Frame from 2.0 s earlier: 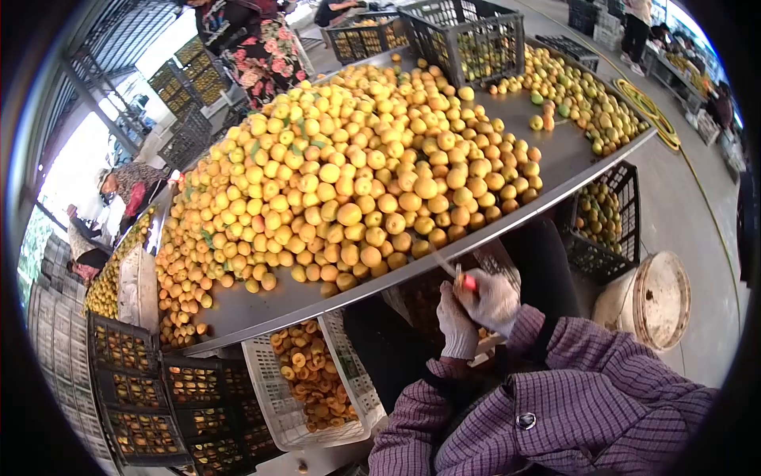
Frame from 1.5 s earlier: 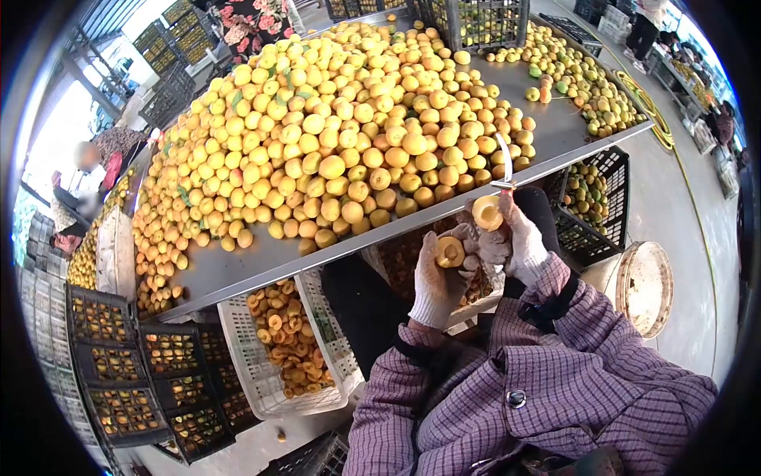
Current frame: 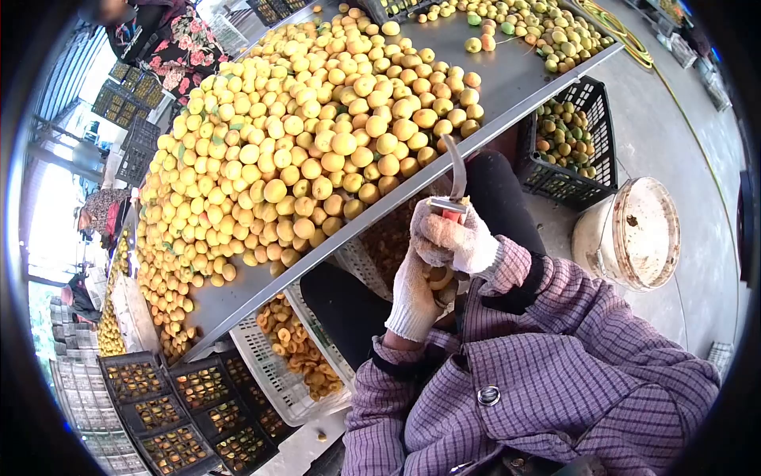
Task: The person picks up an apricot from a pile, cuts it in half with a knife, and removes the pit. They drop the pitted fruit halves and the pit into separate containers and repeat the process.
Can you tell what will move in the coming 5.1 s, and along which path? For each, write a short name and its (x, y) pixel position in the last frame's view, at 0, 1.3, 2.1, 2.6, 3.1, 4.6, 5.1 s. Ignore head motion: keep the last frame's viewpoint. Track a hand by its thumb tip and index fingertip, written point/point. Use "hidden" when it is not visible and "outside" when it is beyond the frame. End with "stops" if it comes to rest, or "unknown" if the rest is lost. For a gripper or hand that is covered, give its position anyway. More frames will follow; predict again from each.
curved knife with red handle: (453, 202) (415, 231) (416, 237) (427, 234) (433, 227) (453, 223) (449, 227)
yellow apricot: hidden hidden hidden (301, 138) (321, 126) (432, 205) (429, 198)
left hand: (407, 240)/(430, 233) (395, 214)/(415, 213) (287, 193)/(278, 191) (327, 141)/(312, 142) (331, 131)/(319, 127) (425, 211)/(424, 185) (430, 209)/(419, 183)
right hand: (426, 221)/(423, 239) (421, 247)/(418, 216) (426, 256)/(426, 237) (436, 247)/(432, 242) (442, 237)/(436, 239) (460, 232)/(451, 242) (456, 239)/(449, 246)

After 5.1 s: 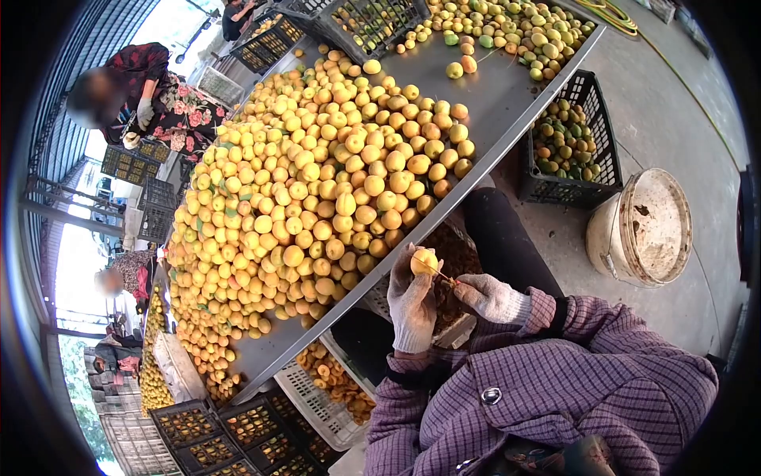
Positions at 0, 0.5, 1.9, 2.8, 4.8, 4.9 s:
curved knife with red handle: (448, 280) (448, 277) (447, 269) (444, 265) (432, 283) (436, 287)
yellow apricot: (424, 262) (427, 268) (423, 259) (429, 262) (440, 285) (442, 281)
left hand: (425, 274)/(414, 248) (419, 275)/(418, 253) (412, 263)/(431, 245) (434, 272)/(433, 250) (448, 280)/(454, 266) (445, 279)/(448, 266)
right hand: (454, 292)/(452, 294) (455, 292)/(453, 292) (449, 277)/(448, 285) (449, 275)/(451, 284) (446, 308)/(442, 270) (451, 308)/(453, 273)

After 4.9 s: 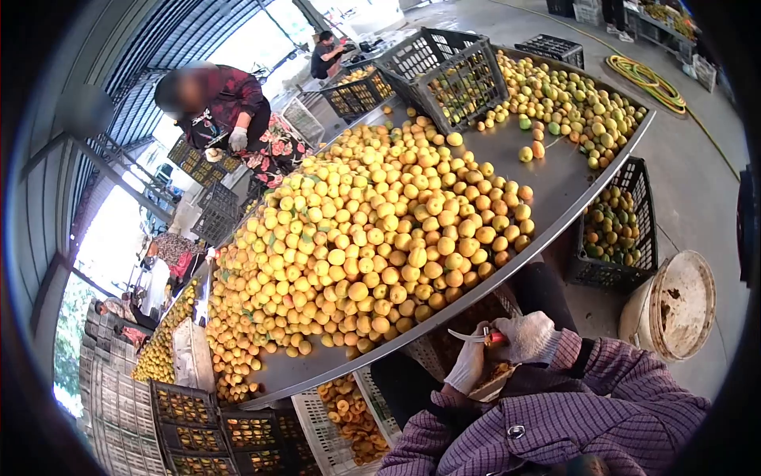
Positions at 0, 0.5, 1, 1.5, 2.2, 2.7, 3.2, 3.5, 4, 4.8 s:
curved knife with red handle: (484, 338) (469, 350) (463, 321) (482, 277) (508, 277) (508, 294) (518, 279) (523, 275) (473, 345) (506, 330)
yellow apricot: (490, 334) (474, 336) (459, 337) (446, 346) (467, 344) (474, 346) (476, 342) (475, 335) (474, 354) hidden
left hand: (493, 333)/(496, 324) (466, 328)/(491, 326) (442, 337)/(460, 332) (428, 333)/(455, 325) (443, 333)/(465, 323) (448, 338)/(463, 326) (453, 331)/(467, 324) (454, 323)/(471, 318) (452, 329)/(471, 331) (428, 256)/(415, 240)
right hand: (494, 357)/(500, 329) (477, 360)/(487, 339) (455, 335)/(464, 329) (479, 289)/(463, 309) (489, 285)/(480, 296) (487, 296)/(480, 310) (502, 279)/(497, 297) (506, 278)/(500, 293) (479, 351)/(478, 333) (509, 345)/(507, 335)

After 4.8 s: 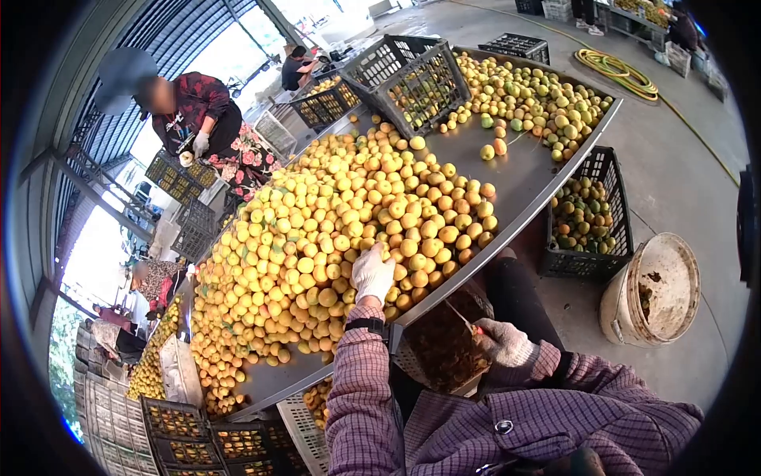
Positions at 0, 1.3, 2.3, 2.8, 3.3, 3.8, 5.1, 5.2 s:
curved knife with red handle: (471, 326) (457, 334) (456, 346) (449, 341) (453, 332) (456, 328) (452, 341) (452, 342)
yellow apricot: (380, 249) (442, 337) (430, 340) (429, 339) stops
left hand: (391, 258)/(377, 244) (442, 338)/(445, 313) (426, 345)/(438, 321) (429, 343)/(440, 321) (420, 332)/(436, 319) (422, 336)/(438, 322) (423, 331)/(441, 324) (417, 330)/(441, 326)
right hand: (474, 340)/(472, 330) (457, 346)/(458, 345) (458, 358)/(460, 358) (453, 355)/(459, 357) (455, 346)/(459, 343) (456, 345)/(458, 342) (452, 348)/(460, 345) (450, 351)/(458, 348)

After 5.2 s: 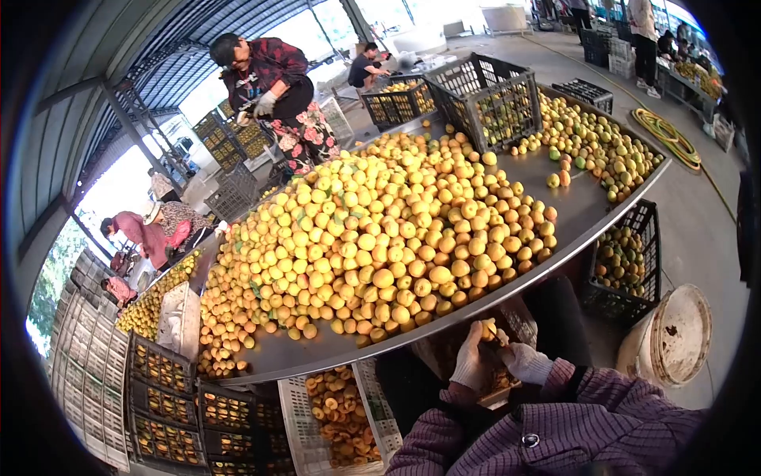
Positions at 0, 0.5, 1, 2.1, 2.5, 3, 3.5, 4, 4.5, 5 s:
curved knife with red handle: (503, 344) (513, 355) (506, 332) (504, 309) (441, 328) (471, 356) (472, 357) (485, 329) (469, 289) (475, 282)
yellow apricot: (487, 330) (480, 328) (507, 342) (455, 347) (446, 359) (459, 356) (471, 352) hidden hidden hidden
left hand: (478, 323)/(499, 324) (466, 320)/(494, 322) (497, 332)/(514, 331) (438, 334)/(464, 328) (432, 339)/(452, 335) (442, 338)/(476, 340) (448, 338)/(475, 341) (328, 396)/(327, 393) (415, 426)/(409, 428) (420, 430)/(417, 434)
right hand: (501, 351)/(505, 352) (509, 363)/(513, 360) (507, 355)/(514, 329) (502, 319)/(497, 335) (432, 348)/(425, 336) (476, 368)/(471, 346) (481, 369)/(476, 351) (480, 347)/(478, 327) (471, 294)/(466, 281) (477, 289)/(472, 277)

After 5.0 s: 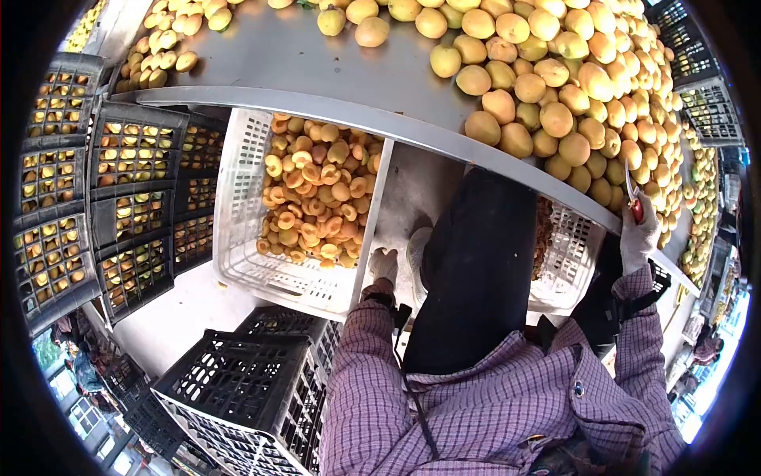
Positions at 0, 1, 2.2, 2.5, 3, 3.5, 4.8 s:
curved knife with red handle: (634, 200) (627, 201) (636, 282) (639, 294) (641, 294) (648, 315) (651, 313)
yellow apricot: hidden hidden hidden hidden hidden (690, 177) (650, 311)
left hand: (394, 252)/(382, 251) (396, 310)/(390, 309) outside outside (633, 49)/(634, 18) (678, 204)/(686, 184) (642, 325)/(660, 296)
right hand: (628, 206)/(636, 192) (627, 208)/(635, 195) (626, 289)/(630, 274) (627, 305)/(633, 287) (637, 310)/(632, 293) (644, 331)/(639, 314) (651, 329)/(632, 323)

